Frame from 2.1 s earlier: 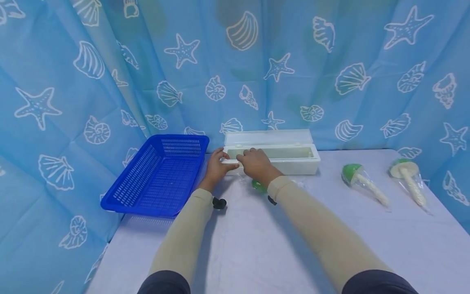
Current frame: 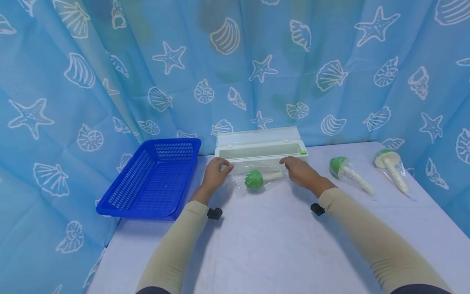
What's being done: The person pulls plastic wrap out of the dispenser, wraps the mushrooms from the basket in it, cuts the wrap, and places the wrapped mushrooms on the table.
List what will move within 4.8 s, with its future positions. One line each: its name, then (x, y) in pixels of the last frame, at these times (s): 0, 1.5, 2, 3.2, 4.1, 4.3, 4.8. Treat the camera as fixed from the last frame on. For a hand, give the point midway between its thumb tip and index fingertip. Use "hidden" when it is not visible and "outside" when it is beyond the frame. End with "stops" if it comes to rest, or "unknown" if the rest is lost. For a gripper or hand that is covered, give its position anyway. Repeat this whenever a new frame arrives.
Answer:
green-capped toy mushroom: (261, 179) (264, 172) (264, 178) (271, 131) (272, 160) (277, 168) (273, 167)
sheet of clear plastic wrap: (258, 176) (261, 175) (263, 176) (273, 154) (281, 167) (286, 175) (283, 171)
left hand: (235, 165) (252, 167) (259, 172) (264, 171) (273, 178) (278, 177) (282, 175)
right hand: (285, 164) (276, 176) (275, 175) (295, 137) (310, 140) (325, 149) (323, 150)

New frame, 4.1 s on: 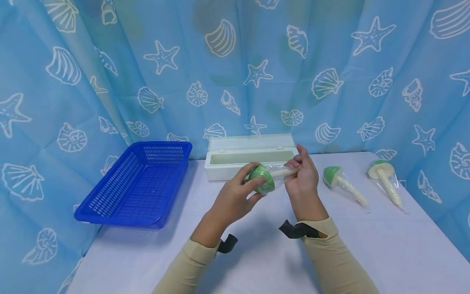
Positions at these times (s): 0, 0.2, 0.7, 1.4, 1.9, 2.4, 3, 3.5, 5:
green-capped toy mushroom: (269, 176) (277, 185) (273, 182) (245, 174) (233, 179) (235, 182) (229, 182) (233, 185) (208, 182)
sheet of clear plastic wrap: (275, 174) (280, 182) (277, 179) (252, 174) (238, 183) (239, 185) (234, 185) (238, 186) (212, 185)
left hand: (267, 185) (272, 185) (276, 182) (246, 171) (229, 158) (225, 157) (222, 160) (235, 163) (203, 158)
right hand: (305, 147) (321, 157) (318, 159) (270, 171) (252, 189) (253, 187) (244, 186) (248, 186) (231, 194)

